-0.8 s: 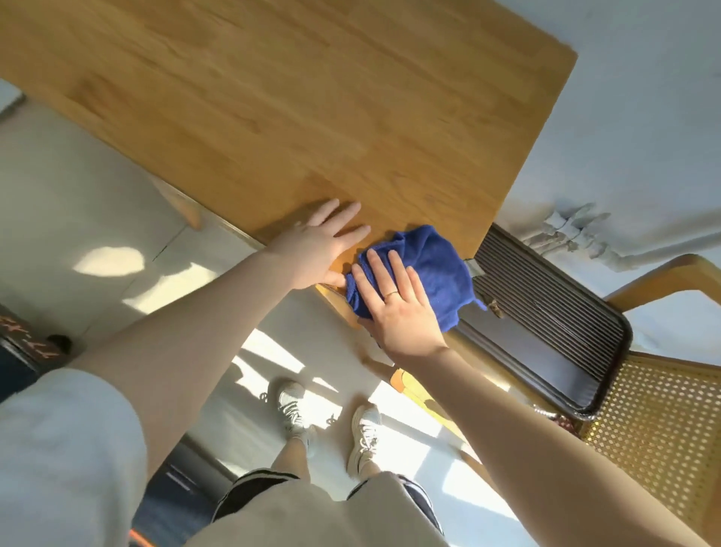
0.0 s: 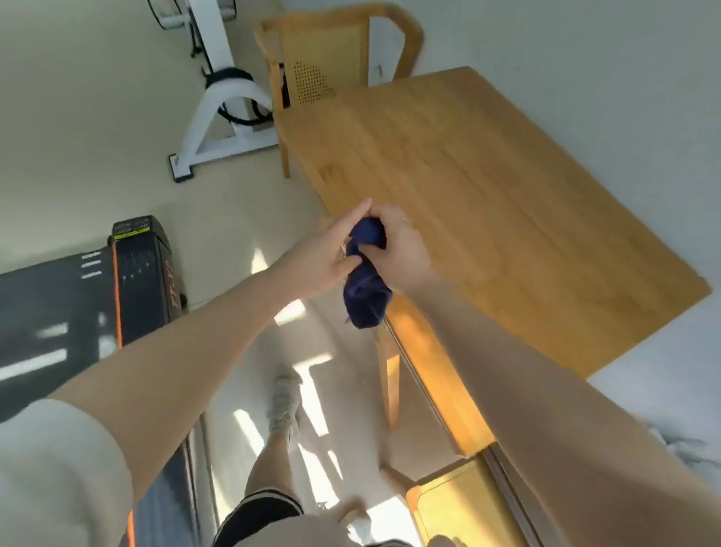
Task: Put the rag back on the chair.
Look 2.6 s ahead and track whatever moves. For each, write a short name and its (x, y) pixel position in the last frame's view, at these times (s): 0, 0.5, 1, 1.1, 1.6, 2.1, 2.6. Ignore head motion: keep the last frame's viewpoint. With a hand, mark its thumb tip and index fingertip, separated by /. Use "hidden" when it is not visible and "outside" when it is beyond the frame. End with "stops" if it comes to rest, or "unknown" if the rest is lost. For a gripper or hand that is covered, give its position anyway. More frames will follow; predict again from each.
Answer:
blue rag: (366, 274) (258, 47) outside outside outside outside (324, 29)
left hand: (358, 254)/(365, 198) (240, 9)/(247, 9) outside outside outside outside (319, 15)/(327, 15)
right hand: (368, 245)/(358, 217) (252, 33)/(252, 7) outside outside outside outside (326, 33)/(334, 42)

